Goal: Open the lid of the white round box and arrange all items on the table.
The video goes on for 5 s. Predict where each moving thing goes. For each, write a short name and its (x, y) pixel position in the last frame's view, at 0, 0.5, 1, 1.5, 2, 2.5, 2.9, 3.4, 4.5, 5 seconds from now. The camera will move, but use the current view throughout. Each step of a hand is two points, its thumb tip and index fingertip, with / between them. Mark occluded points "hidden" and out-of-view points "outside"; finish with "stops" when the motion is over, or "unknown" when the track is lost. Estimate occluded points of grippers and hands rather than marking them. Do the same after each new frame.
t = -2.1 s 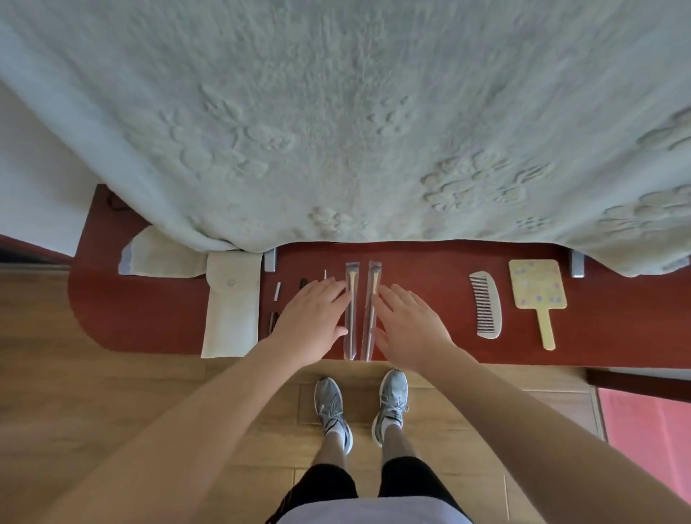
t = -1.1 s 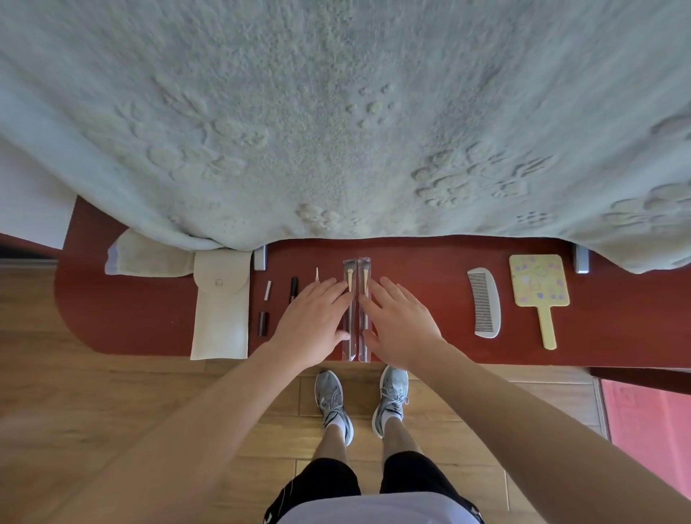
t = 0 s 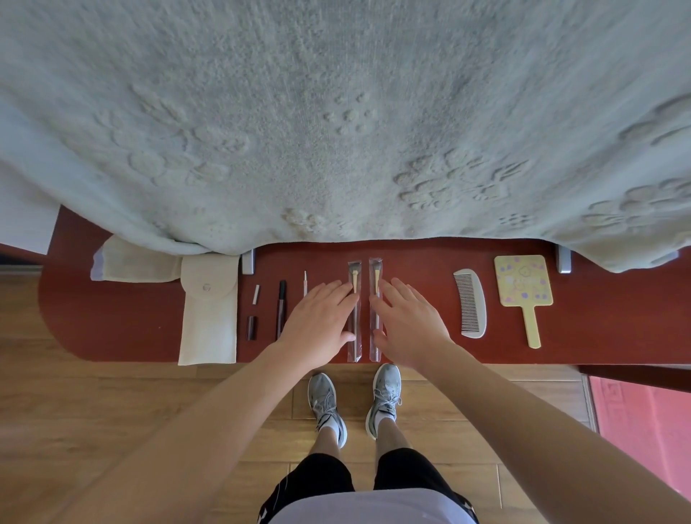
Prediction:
thin white makeup pencil: (306, 285) (306, 285) (306, 285) (306, 285) (316, 303) (329, 302) (330, 310) stops
black makeup pen: (281, 308) (281, 308) (281, 308) (253, 315) (280, 310) (298, 304) (304, 304) (310, 305) (319, 306) (320, 308)
left hand: (360, 330)/(360, 283) (356, 329)/(358, 282) (294, 339)/(296, 298) (284, 329)/(293, 301) (305, 327)/(310, 300) (316, 323)/(321, 294) (319, 324)/(323, 295) (317, 337)/(319, 309) (326, 328)/(330, 299) (325, 330)/(328, 301)
right hand: (376, 331)/(375, 299) (372, 328)/(373, 296) (330, 329)/(326, 293) (305, 331)/(299, 302) (320, 324)/(320, 298) (345, 327)/(331, 298) (342, 328)/(337, 297) stops

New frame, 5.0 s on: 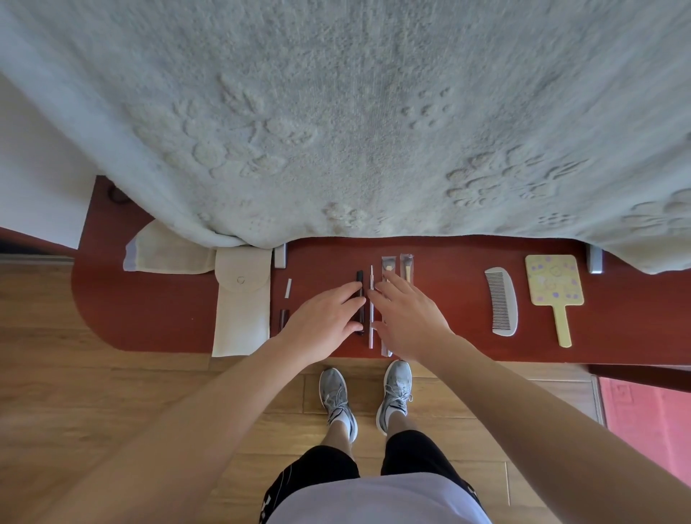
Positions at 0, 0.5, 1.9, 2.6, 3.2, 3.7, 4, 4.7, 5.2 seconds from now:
small silver-white cap: (288, 288) (288, 288) (291, 289) (308, 293) (323, 298) (347, 295) stops
short black cap: (283, 320) (283, 320) (287, 322) (296, 327) (309, 331) (339, 330) (349, 328) stops
left hand: (358, 325)/(360, 296) (334, 330)/(335, 300) (278, 340)/(282, 321) (289, 342)/(292, 325) (301, 348)/(305, 330) (332, 346)/(336, 326) (342, 344)/(345, 326) (344, 342)/(347, 324) (340, 341)/(339, 316)
right hand: (372, 326)/(371, 291) (367, 325)/(365, 291) (295, 303)/(294, 296) (309, 306)/(310, 278) (330, 310)/(325, 297) (357, 305)/(352, 297) (361, 303)/(355, 295) (359, 306)/(354, 297) (355, 301)/(353, 287)

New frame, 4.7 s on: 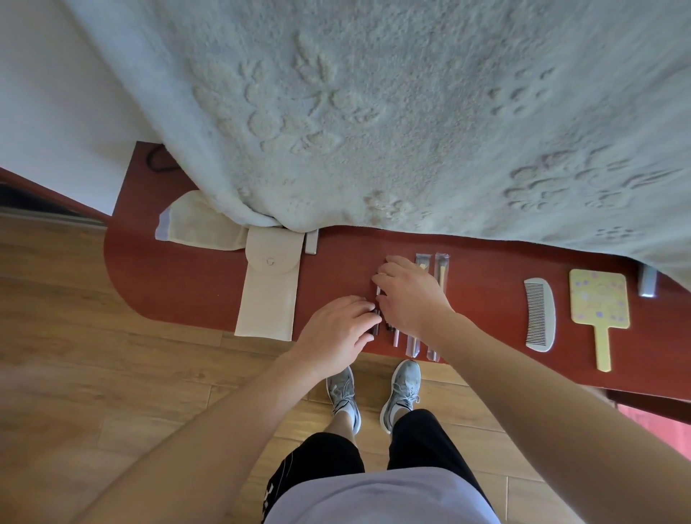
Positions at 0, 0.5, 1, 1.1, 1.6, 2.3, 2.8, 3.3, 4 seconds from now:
cream snap pouch: (269, 284) (269, 284) (269, 284) (269, 284) (269, 284) (273, 281) (285, 288) (333, 286) (338, 282)
left hand: (368, 337)/(374, 319) (365, 335)/(366, 310) (346, 308)/(338, 271) (335, 307)/(328, 270) (296, 297)/(277, 267) (298, 301)/(280, 269) (302, 309)/(293, 282) (347, 310)/(341, 285) (349, 304)/(345, 280)
right hand: (388, 302)/(383, 292) (385, 297)/(384, 282) (414, 308)/(419, 271) (427, 311)/(435, 270) (453, 333)/(465, 284) stops

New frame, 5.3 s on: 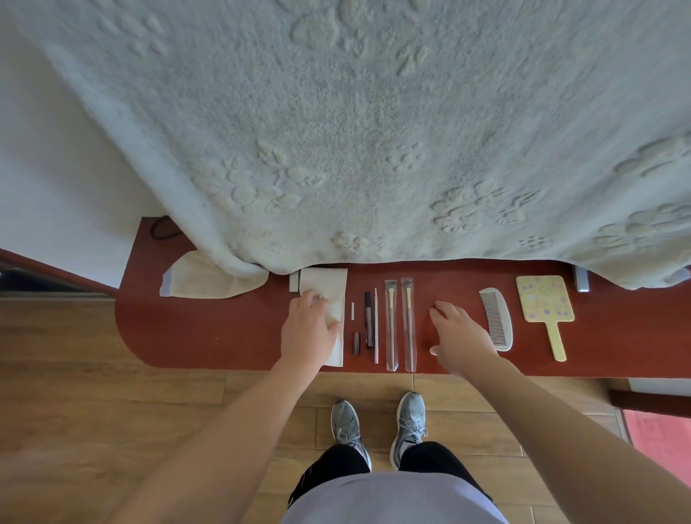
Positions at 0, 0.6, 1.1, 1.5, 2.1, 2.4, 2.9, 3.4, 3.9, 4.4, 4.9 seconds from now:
white comb: (497, 319) (497, 319) (497, 319) (500, 319) (487, 319) (459, 320) (438, 319) stops
yellow hand mirror: (546, 308) (546, 308) (546, 308) (548, 308) (536, 309) (511, 309) (482, 310) (472, 307) stops
left hand: (337, 322)/(327, 306) (330, 325)/(327, 301) (459, 327)/(447, 292) (517, 336)/(509, 299) (509, 339)/(502, 302) (481, 341)/(473, 303) (458, 341)/(448, 301) (454, 338)/(444, 300) (453, 338)/(443, 300) (453, 338)/(444, 299) (447, 333)/(445, 294)
right hand: (428, 344)/(430, 302) (427, 345)/(430, 303) (531, 323)/(531, 288) (562, 330)/(559, 291) (550, 335)/(548, 297) (522, 335)/(521, 298) (489, 335)/(489, 298) (479, 332)/(479, 296) stops

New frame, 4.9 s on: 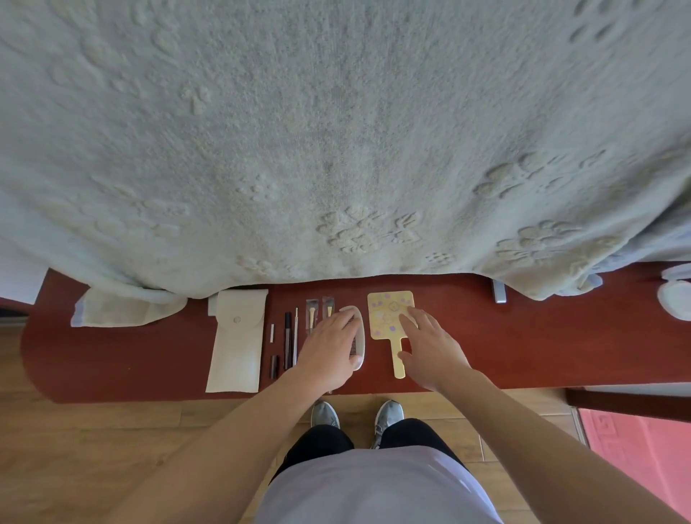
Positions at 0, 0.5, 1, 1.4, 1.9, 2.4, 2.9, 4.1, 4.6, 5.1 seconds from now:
white round box with hinged lid: (677, 296) (677, 296) (677, 296) (677, 296) (677, 296) (677, 296) (677, 296) (661, 305) (580, 324) (512, 325)
left hand: (363, 352)/(362, 312) (358, 329)/(356, 295) (405, 321)/(396, 289) (527, 351)/(509, 315) (644, 346)/(626, 313) outside/(671, 276) (668, 302)/(640, 273) (624, 335)/(602, 302) (540, 358)/(522, 323) (483, 365)/(468, 332)
right hand: (397, 347)/(401, 310) (417, 331)/(428, 300) (511, 339)/(513, 324) (688, 396)/(675, 379) outside outside outside (656, 323)/(675, 294) (569, 344)/(592, 314) (502, 347)/(525, 315)

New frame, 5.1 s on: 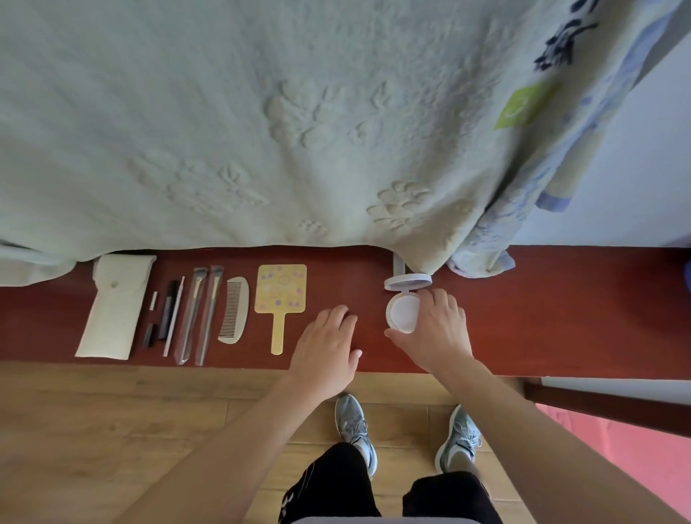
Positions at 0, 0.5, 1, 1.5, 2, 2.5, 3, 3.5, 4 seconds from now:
white round box with hinged lid: (405, 306) (363, 302) (361, 303) (349, 299) stops
left hand: (362, 345)/(354, 310) (340, 349)/(335, 317) (336, 347)/(330, 314) (334, 347)/(327, 318) stops
right hand: (385, 328)/(418, 296) (344, 324)/(378, 286) (352, 331)/(378, 290) (339, 325)/(365, 291) (336, 324)/(361, 292) (335, 324)/(360, 294) (335, 325)/(360, 296) (335, 326)/(360, 295) (340, 330)/(366, 297)

